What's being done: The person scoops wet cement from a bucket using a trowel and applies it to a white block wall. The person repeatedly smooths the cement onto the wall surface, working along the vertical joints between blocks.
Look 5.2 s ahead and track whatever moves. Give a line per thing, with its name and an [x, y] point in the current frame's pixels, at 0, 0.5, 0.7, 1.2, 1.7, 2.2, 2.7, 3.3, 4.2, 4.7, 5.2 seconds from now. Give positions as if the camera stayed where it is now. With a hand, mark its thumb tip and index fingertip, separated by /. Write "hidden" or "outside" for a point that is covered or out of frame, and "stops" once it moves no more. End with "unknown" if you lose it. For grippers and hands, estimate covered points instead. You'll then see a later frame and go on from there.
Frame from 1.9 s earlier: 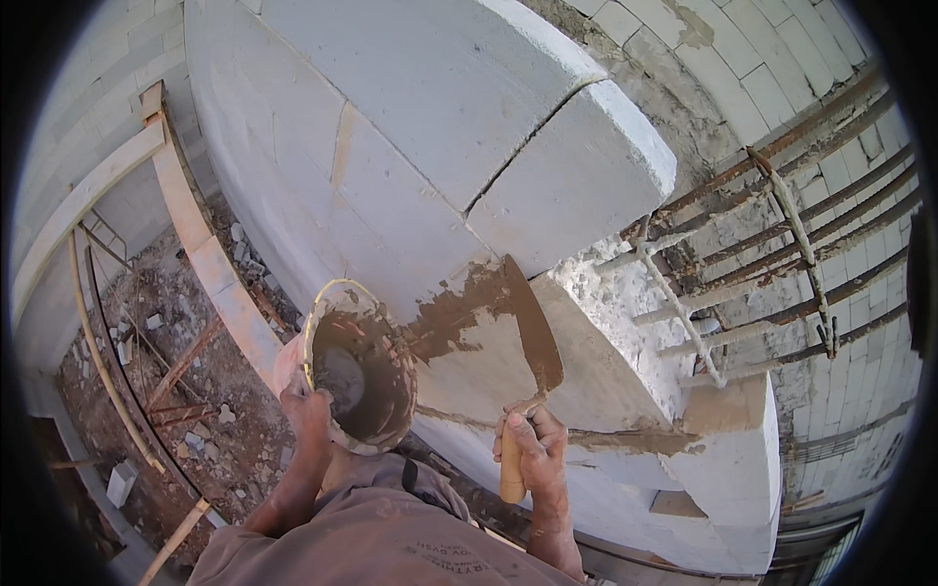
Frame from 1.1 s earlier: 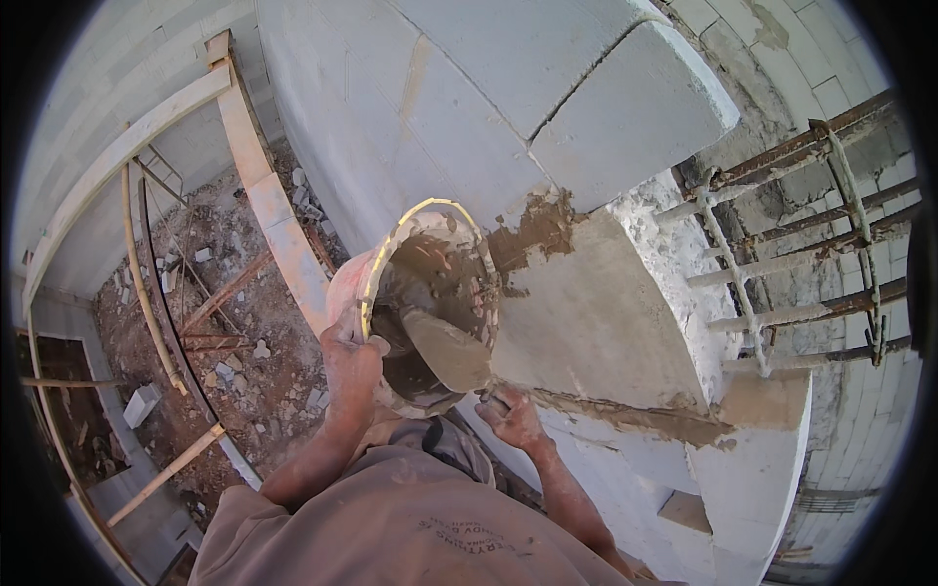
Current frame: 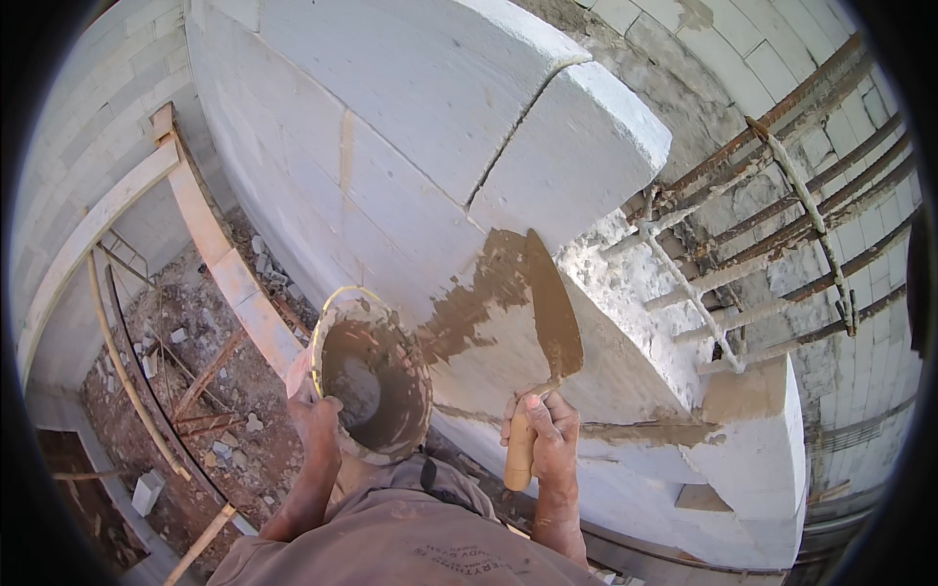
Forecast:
pink cement bucket with yellow handle: [366, 381] [353, 386] [349, 387] [332, 402] [310, 411] [306, 413] [314, 394] [320, 388] [295, 407] [292, 409] [304, 400]
trowel with wooden handle: [554, 344] [538, 371] [509, 367] [514, 338] [531, 334] [380, 402] [340, 435] [376, 408] [416, 394] [418, 382] [412, 390]
left hand: [332, 406]/[328, 379] [325, 407]/[317, 381] [322, 417]/[308, 402] [307, 430]/[299, 416] [292, 441]/[280, 425] [308, 442]/[289, 402] [305, 431]/[289, 404] [306, 417]/[297, 405] [274, 432]/[269, 427] [269, 428]/[262, 426] [293, 426]/[278, 418]
right hand: [533, 397]/[517, 403] [496, 412]/[496, 406] [493, 410]/[501, 405] [501, 382]/[501, 393] [514, 387]/[515, 387] [416, 407]/[404, 389] [373, 433]/[364, 423] [390, 417]/[388, 404] [412, 410]/[418, 412] [409, 395]/[413, 399] [409, 407]/[413, 408]

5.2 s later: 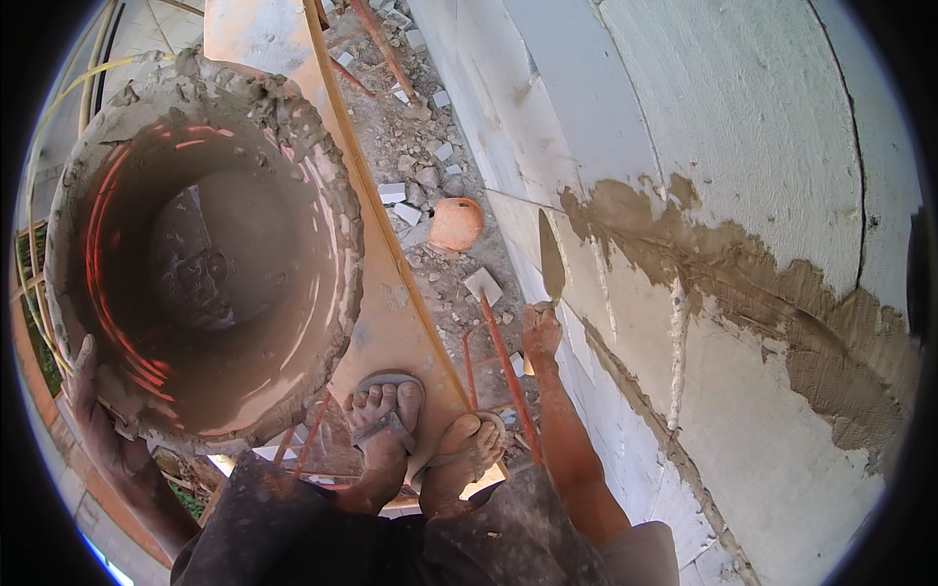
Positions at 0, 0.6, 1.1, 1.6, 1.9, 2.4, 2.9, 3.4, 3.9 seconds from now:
trowel with wooden handle: [551, 271] [549, 259] [558, 238] [564, 290] [557, 258] [547, 255] [540, 263] [543, 256] [544, 273]
left hand: [112, 396]/[88, 340] [84, 362]/[87, 313] [351, 397]/[347, 362] [377, 401]/[373, 370] [237, 374]/[241, 338] [86, 359]/[95, 323] [395, 403]/[390, 368] [309, 384]/[303, 346] [92, 349]/[100, 312]
right hand: [529, 306]/[535, 309] [527, 285]/[533, 292] [542, 256]/[540, 273] [550, 318]/[549, 332] [529, 301]/[550, 292] [503, 289]/[533, 281] [513, 289]/[522, 289] [509, 278]/[520, 279] [504, 286]/[511, 287]

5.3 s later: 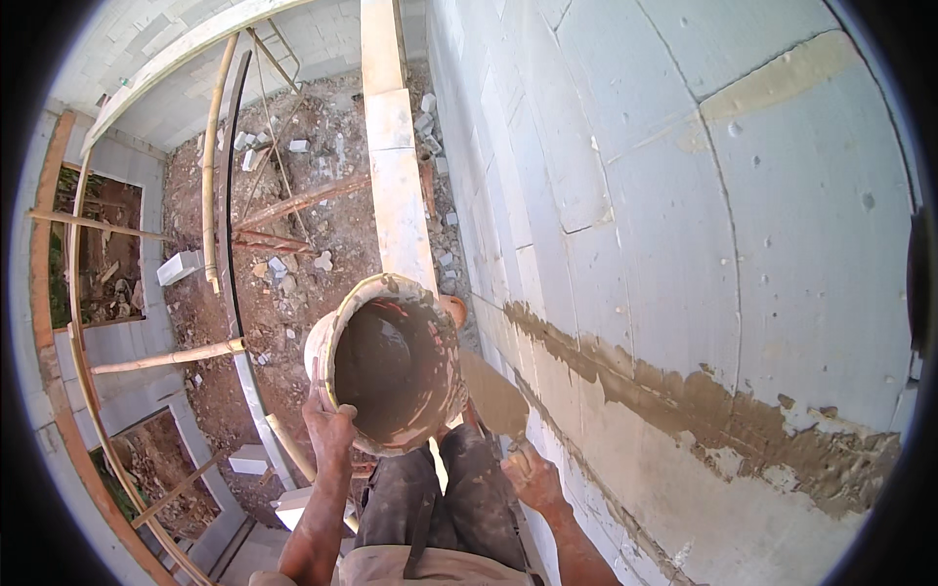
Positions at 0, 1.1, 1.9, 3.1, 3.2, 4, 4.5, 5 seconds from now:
pink cement bucket with yellow handle: [387, 363] [247, 170] outside outside outside outside outside outside
trowel with wooden handle: [495, 400] [313, 219] outside outside outside outside outside outside
left hand: [347, 414]/[333, 376] [203, 236]/[207, 199] outside outside outside outside outside outside
right hand: [506, 463]/[513, 446] [367, 194]/[357, 183] outside outside outside outside outside outside

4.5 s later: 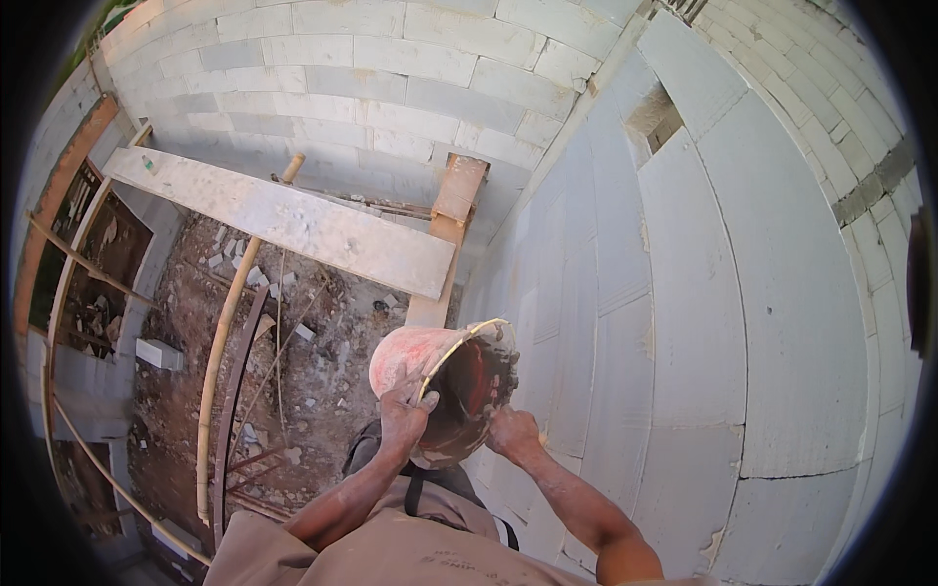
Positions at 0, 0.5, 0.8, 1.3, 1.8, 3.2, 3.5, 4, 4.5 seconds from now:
pink cement bucket with yellow handle: [444, 388] [485, 286] [472, 217] [452, 149] [460, 100] [470, 161] stops
trowel with wooden handle: [476, 418] [513, 342] [508, 267] [490, 188] [443, 156] [501, 209] [509, 230] [513, 243] [523, 227]
left hand: [434, 402]/[429, 372] [482, 290]/[481, 275] [473, 228]/[473, 207] [451, 155]/[450, 140] [451, 102]/[447, 94] [455, 147]/[455, 144] stops
right hand: [493, 436]/[487, 415] [525, 359]/[517, 341] [523, 284]/[511, 267] [506, 195]/[510, 193] [464, 164]/[462, 163] [492, 217]/[497, 219] [499, 236]/[498, 242] [500, 243]/[499, 250] [511, 227]/[508, 234]

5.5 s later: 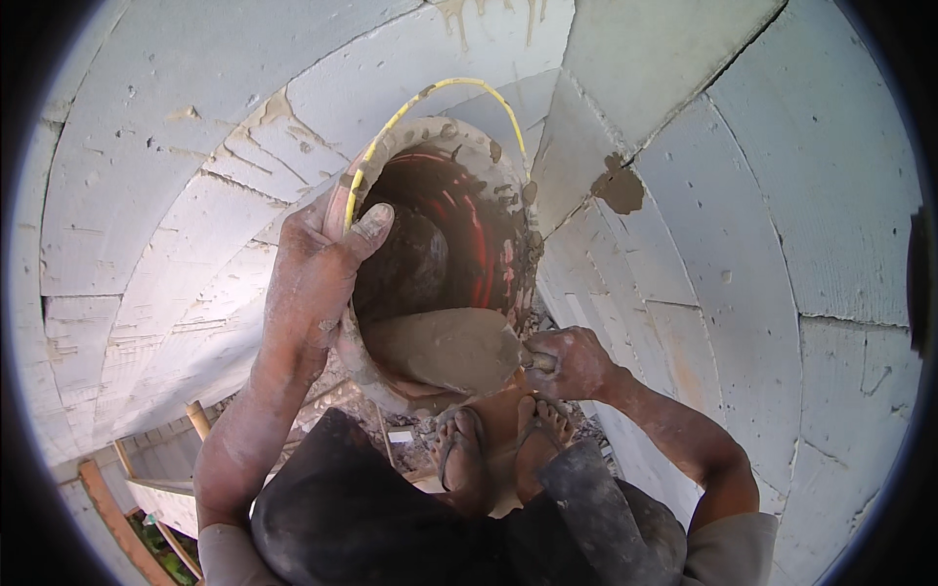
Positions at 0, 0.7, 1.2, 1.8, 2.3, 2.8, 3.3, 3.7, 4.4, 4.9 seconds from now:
pink cement bucket with yellow handle: [434, 264] [410, 258] [413, 254] [416, 257] [416, 253] [413, 254] [420, 251] [433, 255] [428, 250] [417, 260]
trowel with wooden handle: [454, 352] [653, 240] [617, 212] [647, 236] [629, 211] [625, 190] [609, 222] [634, 199] [668, 194] [639, 226]
left hand: [387, 213]/[378, 188] [332, 211]/[327, 188] [338, 195]/[335, 174] [330, 204]/[329, 182] [337, 205]/[334, 178] [325, 210]/[321, 190] [343, 201]/[339, 177] [362, 193]/[357, 167] [358, 199]/[351, 165] [339, 211]/[337, 184]
right hand: [528, 370]/[523, 348] [634, 273]/[634, 284] [597, 252]/[609, 255] [617, 271]/[615, 278] [612, 251]/[613, 258] [613, 229]/[595, 244] [592, 257]/[597, 259] [611, 238]/[613, 242] [634, 229]/[625, 247] [613, 273]/[616, 276]

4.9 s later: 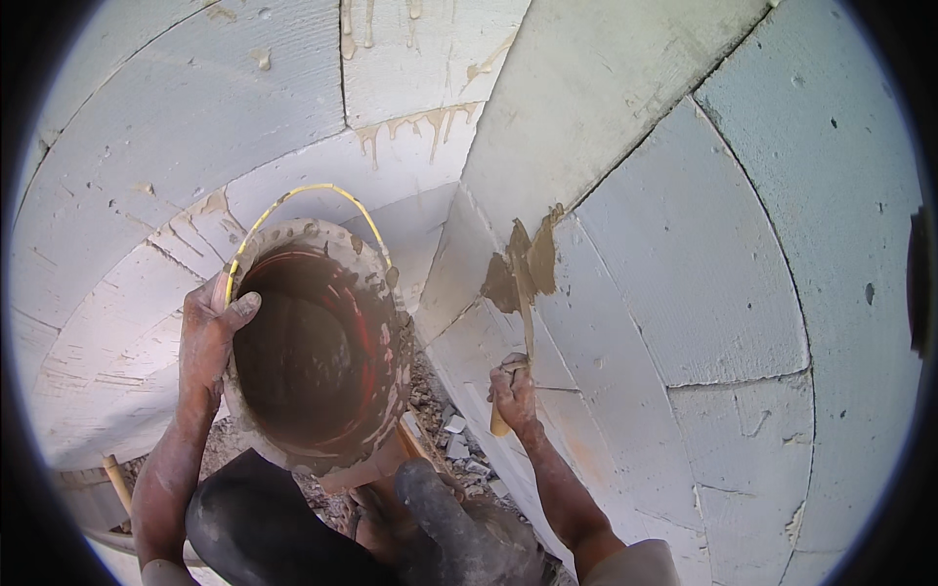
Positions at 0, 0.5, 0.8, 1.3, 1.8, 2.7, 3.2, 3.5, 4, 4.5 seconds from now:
pink cement bucket with yellow handle: [318, 349] [323, 348] [317, 344] [327, 345] [320, 343] [337, 364] [334, 340] [346, 339] [337, 341] [333, 338]
trowel with wooden handle: [526, 322] [559, 280] [571, 335] [550, 298] [571, 262] [375, 395] [440, 369] [636, 284] [585, 300] [632, 215]
left hand: [260, 301]/[260, 275] [277, 302]/[275, 274] [252, 304]/[255, 275] [274, 292]/[278, 261] [257, 300]/[263, 265] [332, 291]/[324, 273] [304, 268]/[303, 261] [313, 266]/[302, 258] [321, 267]/[295, 256] [295, 276]/[275, 268]
right hand: [500, 365]/[504, 368] [532, 324]/[534, 327] [526, 364]/[527, 365] [523, 347]/[533, 343] [536, 302]/[526, 313] [437, 403]/[449, 387] [470, 420]/[467, 404] [625, 343]/[620, 365] [556, 330]/[556, 351] [603, 269]/[581, 290]

